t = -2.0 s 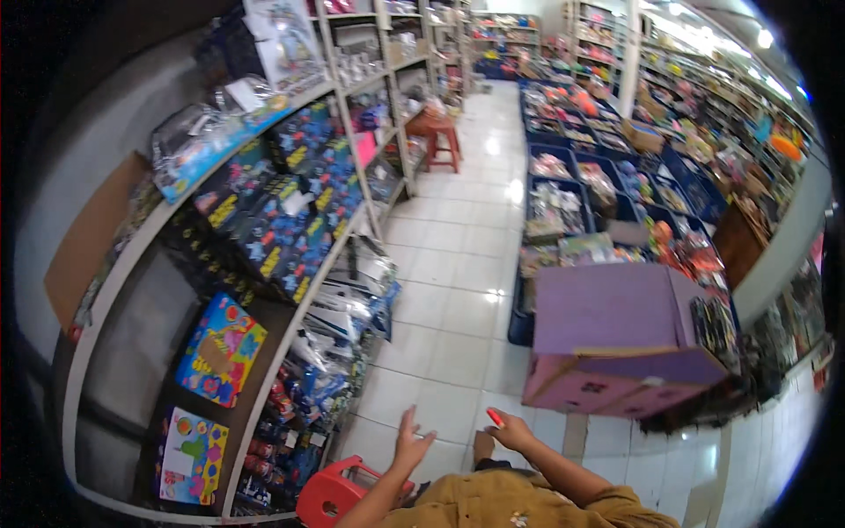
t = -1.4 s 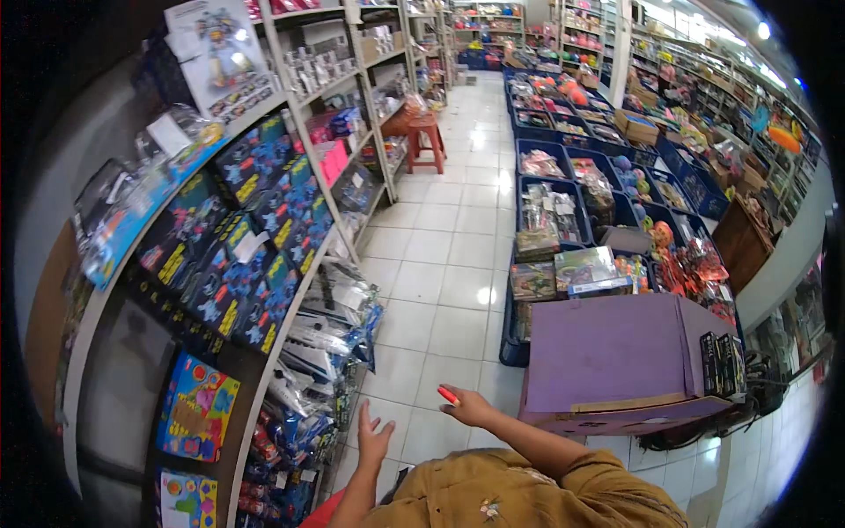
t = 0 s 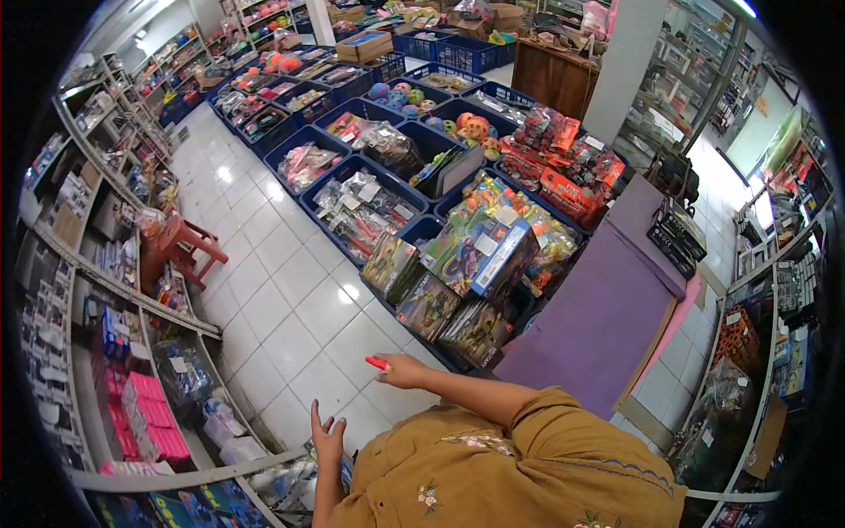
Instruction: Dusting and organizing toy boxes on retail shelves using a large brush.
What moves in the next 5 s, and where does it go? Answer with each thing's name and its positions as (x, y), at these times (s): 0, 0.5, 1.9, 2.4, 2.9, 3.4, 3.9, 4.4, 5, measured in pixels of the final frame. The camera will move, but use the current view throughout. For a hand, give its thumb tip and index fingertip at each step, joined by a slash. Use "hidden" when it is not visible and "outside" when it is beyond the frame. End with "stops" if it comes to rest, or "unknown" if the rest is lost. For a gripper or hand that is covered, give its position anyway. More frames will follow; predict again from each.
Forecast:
wide paintbrush with red-tipped wooden handle: (383, 366) (397, 316) (423, 358) (393, 356) (409, 335) (435, 330) (436, 328) (463, 304) (471, 287)
left hand: (344, 422)/(315, 401) (311, 335)/(299, 314) (429, 261)/(447, 255) (412, 256)/(436, 248) (412, 248)/(433, 236) (439, 257)/(456, 248) (420, 261)/(437, 242) (425, 258)/(433, 245) (497, 266)/(492, 246)
right hand: (378, 380)/(376, 356) (384, 326)/(394, 310) (413, 343)/(435, 356) (387, 338)/(402, 354) (401, 318)/(421, 330) (426, 316)/(446, 330) (427, 313)/(440, 325) (452, 296)/(475, 308) (464, 285)/(487, 294)

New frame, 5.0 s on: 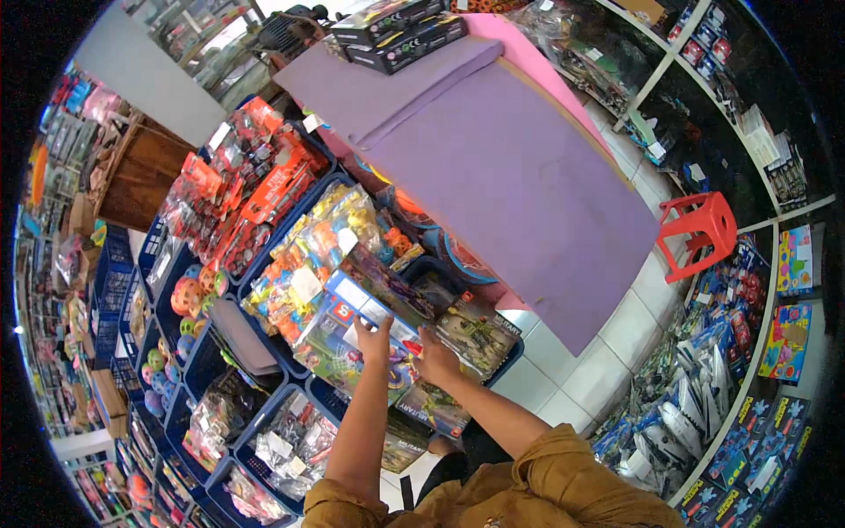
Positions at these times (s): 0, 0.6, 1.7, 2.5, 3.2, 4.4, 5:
wide paintbrush with red-tipped wooden handle: (417, 351) (422, 357) (530, 477) outside outside outside outside
blue and green Super Hero building-block box pack: (391, 288) (398, 285) (404, 463) outside (600, 523) outside outside
blue and green toy box pack with white price label: (354, 341) (356, 341) hidden (373, 478) stops
left hand: (390, 317)/(356, 315) (382, 307)/(353, 312) (264, 498)/(310, 459) outside outside/(624, 502) outside/(593, 494) outside/(599, 512)
right hand: (414, 360)/(425, 327) (420, 362)/(424, 331) (500, 482)/(498, 439) outside unknown

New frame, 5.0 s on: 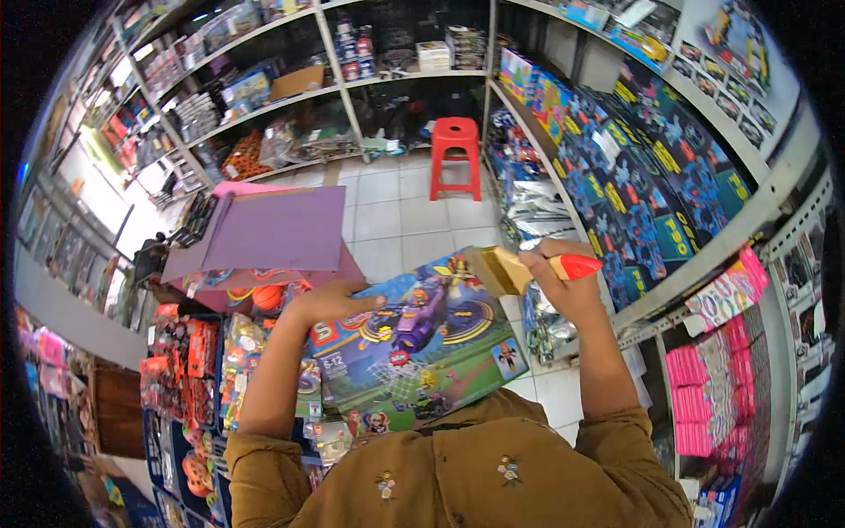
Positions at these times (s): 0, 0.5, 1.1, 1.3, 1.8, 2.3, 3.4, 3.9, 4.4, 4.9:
wide paintbrush with red-tipped wooden handle: (528, 269) (527, 355) (453, 315) (442, 260) (380, 384) (471, 196) (445, 326) (396, 280) (403, 245) (317, 219)
blue and green Super Hero building-block box pack: (416, 343) (410, 339) (400, 330) (411, 333) (412, 322) (390, 320) (309, 263) (317, 209) (349, 201) (348, 187)
left hand: (387, 304)/(371, 294) (377, 301)/(364, 294) (379, 277)/(362, 285) (377, 267)/(358, 283) (379, 291)/(360, 291) (342, 319)/(338, 307) (271, 292)/(286, 292) (295, 241)/(309, 238) (338, 253)/(319, 251) (350, 268)/(310, 251)
right hand: (523, 266)/(532, 279) (518, 346)/(526, 351) (446, 293)/(460, 305) (425, 249)/(439, 262) (375, 392)/(395, 375) (483, 195)/(472, 195) (450, 326)/(441, 311) (399, 302)/(395, 281) (411, 237)/(405, 234) (325, 204)/(326, 198)

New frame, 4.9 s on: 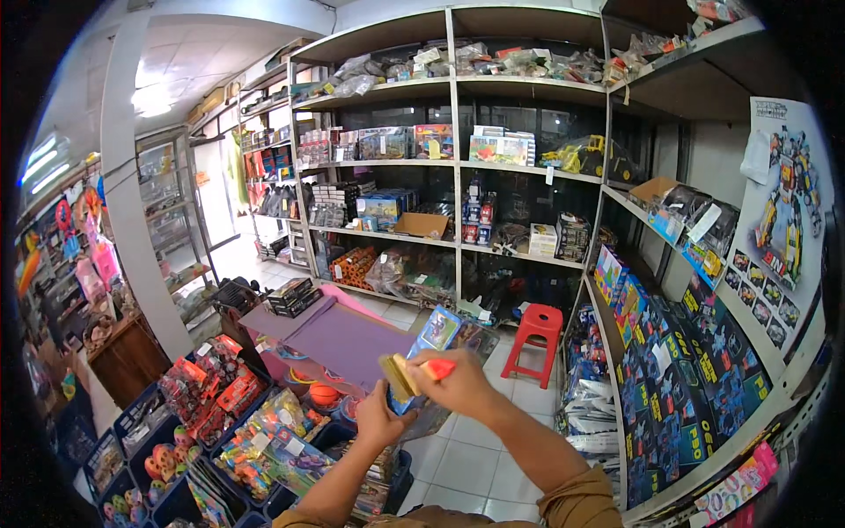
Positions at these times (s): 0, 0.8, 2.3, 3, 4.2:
wide paintbrush with red-tipped wooden handle: (412, 374) (528, 334) (534, 329) (539, 352) (433, 494)
blue and green Super Hero building-block box pack: (438, 354) (446, 410) (443, 399) (440, 412) (429, 450)
left hand: (415, 412)/(390, 387) (397, 445)/(411, 421) (396, 433)/(412, 409) (387, 433)/(392, 403) (404, 439)/(402, 423)
right hand: (422, 366)/(423, 362) (525, 312)/(528, 319) (522, 316)/(536, 322) (530, 333)/(539, 336) (433, 499)/(438, 496)

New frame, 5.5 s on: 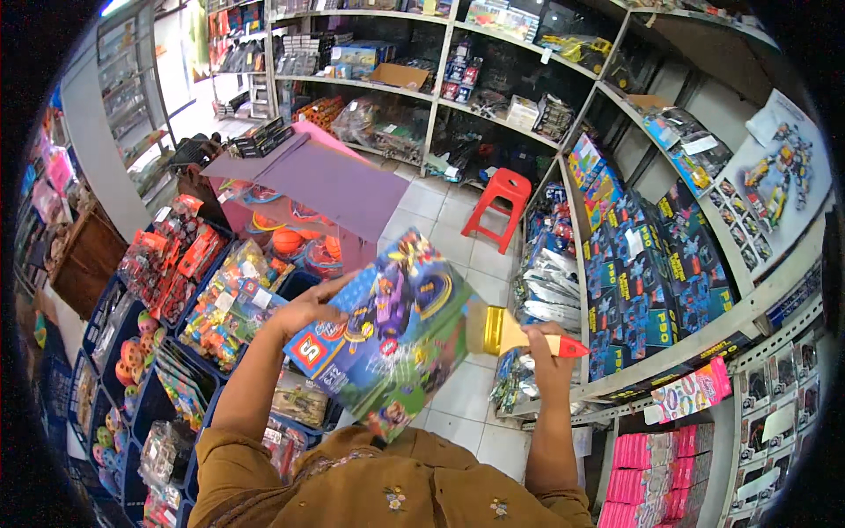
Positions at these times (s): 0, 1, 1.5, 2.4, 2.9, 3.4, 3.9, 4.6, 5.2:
wide paintbrush with red-tipped wooden handle: (518, 335) (479, 510) (602, 354) (463, 499) (578, 432) (439, 514) (473, 463) (560, 404) (541, 402)
blue and green Super Hero building-block box pack: (385, 333) (484, 446) (475, 453) (453, 433) (439, 433) (443, 432) (444, 444) (410, 427) (446, 434)
left hand: (344, 322)/(362, 274) (462, 430)/(496, 388) (443, 438)/(481, 394) (416, 421)/(438, 376) (400, 420)/(418, 374) (407, 421)/(427, 376) (416, 420)/(445, 378) (355, 424)/(371, 370) (404, 407)/(425, 366)
right hand: (528, 337)/(524, 334) (482, 509)/(483, 505) (606, 341)/(609, 351) (463, 505)/(462, 492) (577, 433)/(574, 437) (444, 515)/(443, 509) (496, 449)/(494, 448) (569, 378)/(566, 385) (519, 407)/(511, 385)

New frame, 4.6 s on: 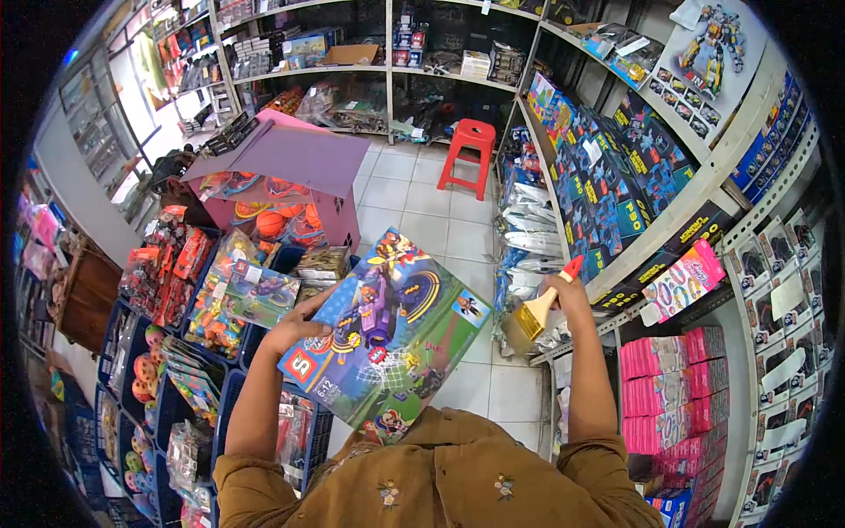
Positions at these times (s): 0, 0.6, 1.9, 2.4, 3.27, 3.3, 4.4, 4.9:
wide paintbrush with red-tipped wooden handle: (541, 306) (518, 303) (587, 340) (547, 376) (550, 213) (544, 210) (554, 370) (579, 324)
blue and green Super Hero building-block box pack: (385, 337) (423, 342) (478, 297) (468, 310) (458, 329) (463, 329) (419, 322) (456, 310)
left hand: (331, 336)/(343, 288) (367, 302)/(389, 270) (385, 275)/(395, 262) (397, 286)/(400, 270) (420, 290)/(428, 249) (423, 290)/(431, 247) (366, 295)/(372, 261) (392, 269)/(419, 212)
right hand: (544, 278)/(543, 286) (495, 308)/(486, 293) (542, 354)/(560, 315) (510, 383)/(505, 365) (576, 196)/(565, 210) (561, 187)/(547, 204) (559, 348)/(553, 355) (553, 308)/(555, 272)

